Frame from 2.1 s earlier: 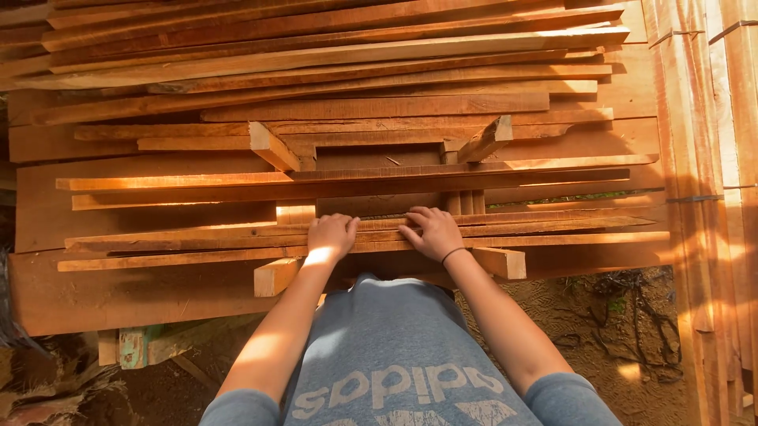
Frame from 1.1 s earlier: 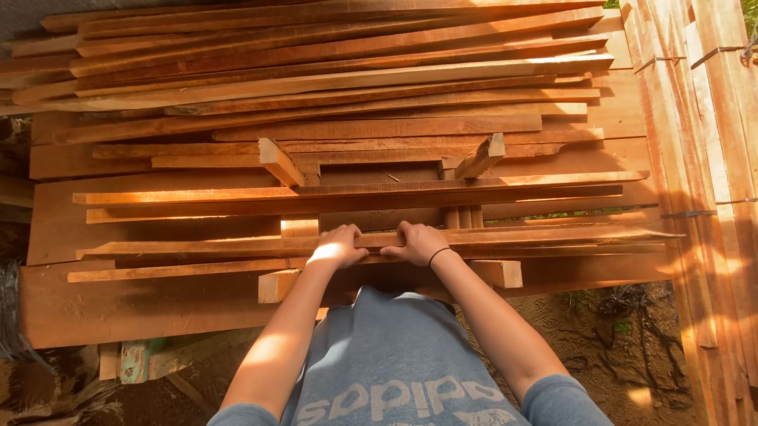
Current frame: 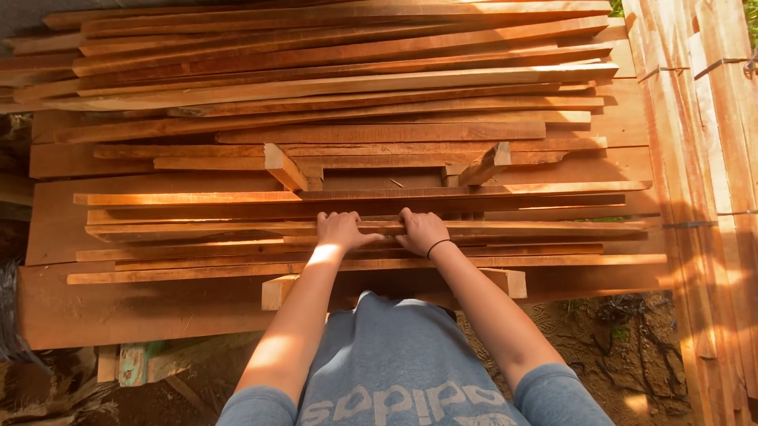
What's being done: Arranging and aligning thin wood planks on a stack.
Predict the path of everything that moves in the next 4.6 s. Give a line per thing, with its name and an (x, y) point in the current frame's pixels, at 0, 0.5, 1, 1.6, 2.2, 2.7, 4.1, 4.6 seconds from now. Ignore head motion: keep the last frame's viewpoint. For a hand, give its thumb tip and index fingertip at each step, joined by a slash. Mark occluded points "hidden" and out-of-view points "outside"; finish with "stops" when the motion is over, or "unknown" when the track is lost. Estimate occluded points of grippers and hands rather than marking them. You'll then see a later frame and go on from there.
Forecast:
orange wood plank: (360, 208) (360, 208) (360, 208) (360, 208) (360, 208) (368, 204) (372, 227) (377, 240)
left hand: (379, 237)/(357, 226) (362, 232)/(353, 223) (360, 230)/(350, 230) (359, 232)/(344, 212) (359, 231)/(347, 202) (359, 229)/(343, 202) (362, 235)/(348, 220) (359, 249)/(350, 233)
right hand: (399, 238)/(406, 220) (394, 231)/(401, 218) (400, 231)/(409, 225) (396, 233)/(411, 207) (397, 225)/(419, 191) (396, 226)/(415, 198) (398, 233)/(411, 216) (400, 247)/(414, 235)

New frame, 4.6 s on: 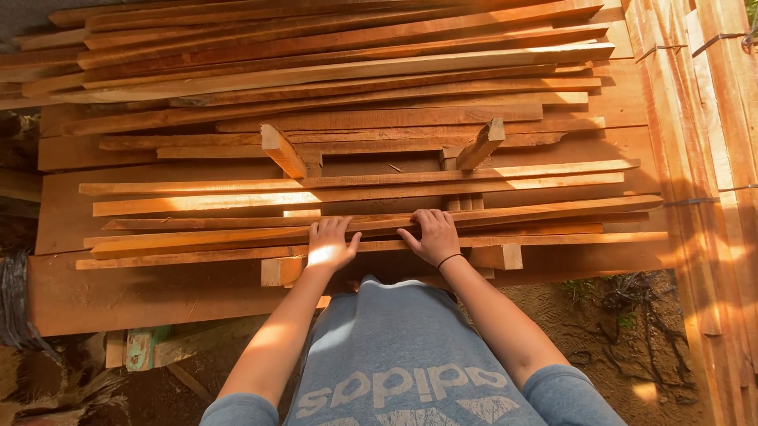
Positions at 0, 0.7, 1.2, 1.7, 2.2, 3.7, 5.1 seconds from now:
left hand: (359, 235)/(350, 221) (367, 248)/(362, 231) (374, 251)/(361, 228) (374, 236)/(362, 230) (361, 212)/(353, 198) (370, 217)/(341, 183) (354, 213)/(344, 202)
right hand: (400, 231)/(414, 220) (397, 250)/(411, 230) (399, 250)/(408, 226) (401, 236)/(412, 228) (412, 209)/(416, 196) (400, 206)/(421, 172) (403, 203)/(422, 199)

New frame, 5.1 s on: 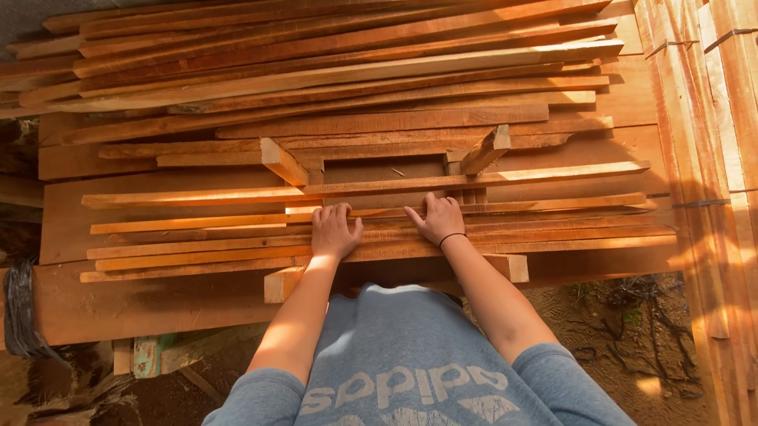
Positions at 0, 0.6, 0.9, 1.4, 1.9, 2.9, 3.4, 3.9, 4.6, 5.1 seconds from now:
thin wood plank: (372, 214) (370, 227) (371, 224) (374, 231) stops
long pale wood plank: (370, 187) (370, 187) (370, 187) (370, 187) (370, 187) (369, 183) (368, 185) (370, 198) (374, 210) (377, 210)
left hand: (358, 222)/(348, 210) (350, 226)/(347, 223) (363, 232)/(351, 218) (361, 233)/(353, 222) (371, 240)/(357, 229) (355, 200)/(345, 184) (369, 206)/(343, 181) (362, 206)/(343, 190) (361, 208)/(347, 203) (357, 209)/(347, 207)
right hand: (408, 211)/(428, 207) (414, 229)/(426, 219) (409, 234)/(420, 217) (412, 235)/(423, 224) (405, 240)/(416, 227) (421, 199)/(431, 179) (412, 205)/(432, 175) (419, 204)/(434, 196) stops

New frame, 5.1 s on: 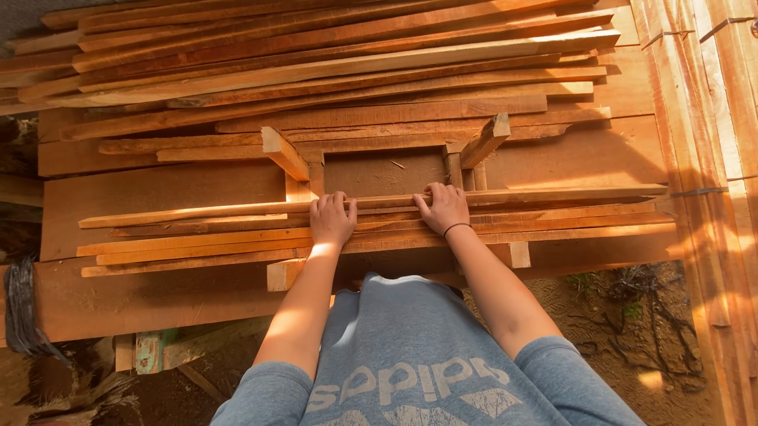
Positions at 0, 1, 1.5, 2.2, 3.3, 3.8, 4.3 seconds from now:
long pale wood plank: (374, 202) (374, 215) stops
left hand: (354, 202)/(344, 201) (360, 214)/(351, 212) (368, 206)/(352, 218) (358, 208)/(354, 206) (373, 214)/(362, 207) (373, 221)/(365, 210) (374, 213)/(363, 211)
right hand: (416, 199)/(429, 191) (415, 221)/(426, 205) (404, 215)/(424, 210) (402, 214)/(416, 201) (398, 217)/(412, 205) (399, 220)/(408, 205) (391, 246)/(403, 205)

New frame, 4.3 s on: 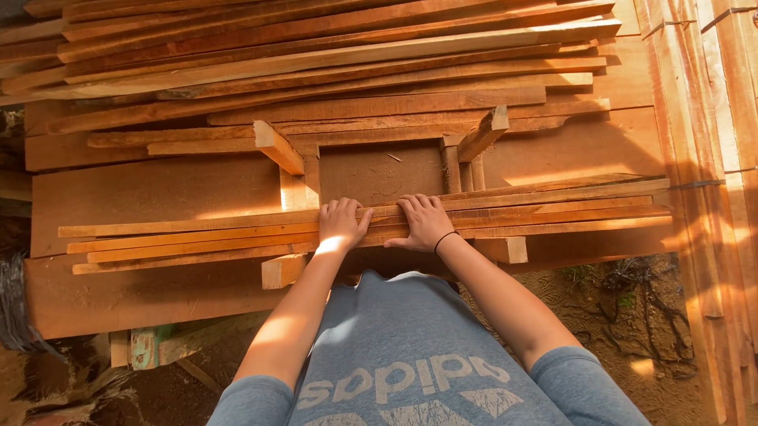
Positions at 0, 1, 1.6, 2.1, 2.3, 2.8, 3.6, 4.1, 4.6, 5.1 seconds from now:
orange wood plank: (379, 231) (381, 233) (378, 228) (366, 227) (359, 213) (357, 192) (373, 186) stops
thin wood plank: (370, 222) (371, 225) (369, 221) (357, 220) (350, 205) (347, 182) (364, 178) stops
long pale wood plank: (370, 213) (370, 216) (370, 209) (350, 201) (341, 184) (336, 159) (362, 171) stops
long narrow wood plank: (374, 240) (376, 242) (376, 238) (363, 240) (358, 228) (360, 208) (386, 215) (384, 229) (377, 232) (372, 236)
left hand: (370, 212)/(359, 210) (367, 256)/(355, 210) (328, 259)/(352, 256) (332, 245)/(346, 236) (335, 233)/(347, 225) (360, 218)/(367, 219) (360, 227)/(359, 213) (367, 241)/(350, 230) (355, 244)/(347, 229) (358, 248)/(348, 235)
right hand: (387, 245)/(398, 204) (412, 250)/(401, 203) (413, 245)/(400, 200) (410, 247)/(398, 199) (410, 227)/(396, 183) (409, 214)/(398, 158) (423, 222)/(425, 208) (405, 239)/(415, 223) (414, 242)/(424, 222) (414, 244)/(416, 229)

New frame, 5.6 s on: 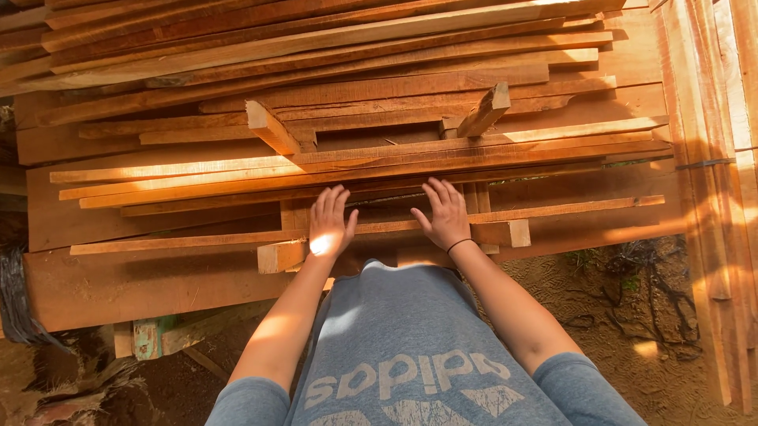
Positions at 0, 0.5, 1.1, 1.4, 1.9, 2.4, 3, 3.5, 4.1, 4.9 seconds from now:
orange wood plank: (374, 172) (374, 172) (374, 172) (374, 172) (374, 172) (374, 172) (374, 172) (374, 172) (376, 180) (369, 226)
short thin wood plank: (361, 199) (370, 201) (364, 216) (365, 215) (369, 206) (371, 214) (365, 207) (366, 215) stops
left hand: (356, 210)/(349, 193) (358, 216)/(343, 196) (359, 223)/(351, 213) (358, 213)/(347, 213) (356, 213)/(345, 202) (358, 213)/(345, 211) (358, 207)/(345, 205) (358, 210)/(349, 198) (358, 215)/(351, 182) (351, 237)/(348, 221)
right hand: (413, 210)/(424, 186) (416, 217)/(434, 193) (419, 219)/(430, 205) (416, 211)/(429, 206) (417, 207)/(428, 195) (413, 210)/(426, 206) (413, 205)/(426, 197) (413, 211)/(423, 191) (417, 201)/(421, 173) (431, 226)/(430, 210)

